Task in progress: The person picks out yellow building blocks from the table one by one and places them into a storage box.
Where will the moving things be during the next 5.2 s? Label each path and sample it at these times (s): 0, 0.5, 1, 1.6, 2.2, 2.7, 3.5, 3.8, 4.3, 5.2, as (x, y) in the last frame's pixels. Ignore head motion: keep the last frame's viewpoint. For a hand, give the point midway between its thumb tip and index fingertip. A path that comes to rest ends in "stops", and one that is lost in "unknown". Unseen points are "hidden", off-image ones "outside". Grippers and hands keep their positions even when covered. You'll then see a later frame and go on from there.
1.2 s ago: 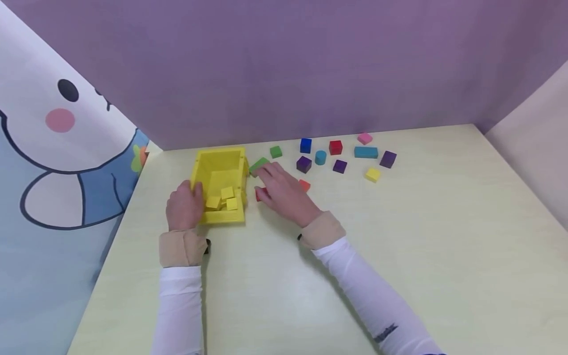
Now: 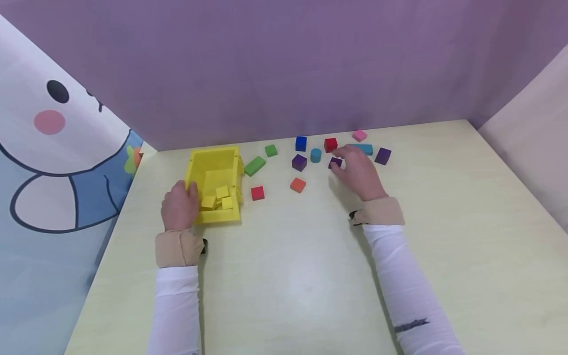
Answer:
small yellow square block: (367, 171) (366, 170) (365, 169) (362, 165) (356, 161) (350, 153) (323, 150) (307, 151) (286, 153) (250, 159)
right hand: (331, 159) (357, 165) (365, 170) (359, 166) (352, 160) (344, 154) (316, 150) (302, 151) (279, 153) (244, 161)

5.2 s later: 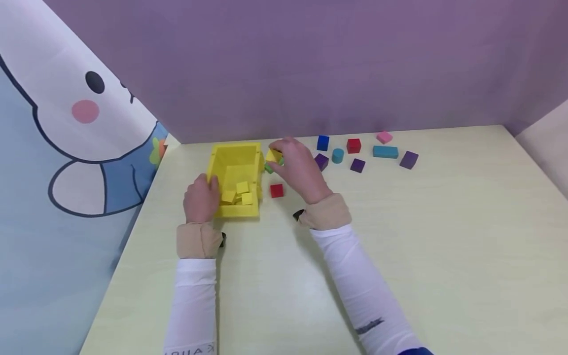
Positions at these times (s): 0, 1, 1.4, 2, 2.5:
small yellow square block: (273, 156) (238, 176) (236, 185) hidden hidden
right hand: (266, 157) (232, 180) (233, 190) (231, 198) (231, 193)

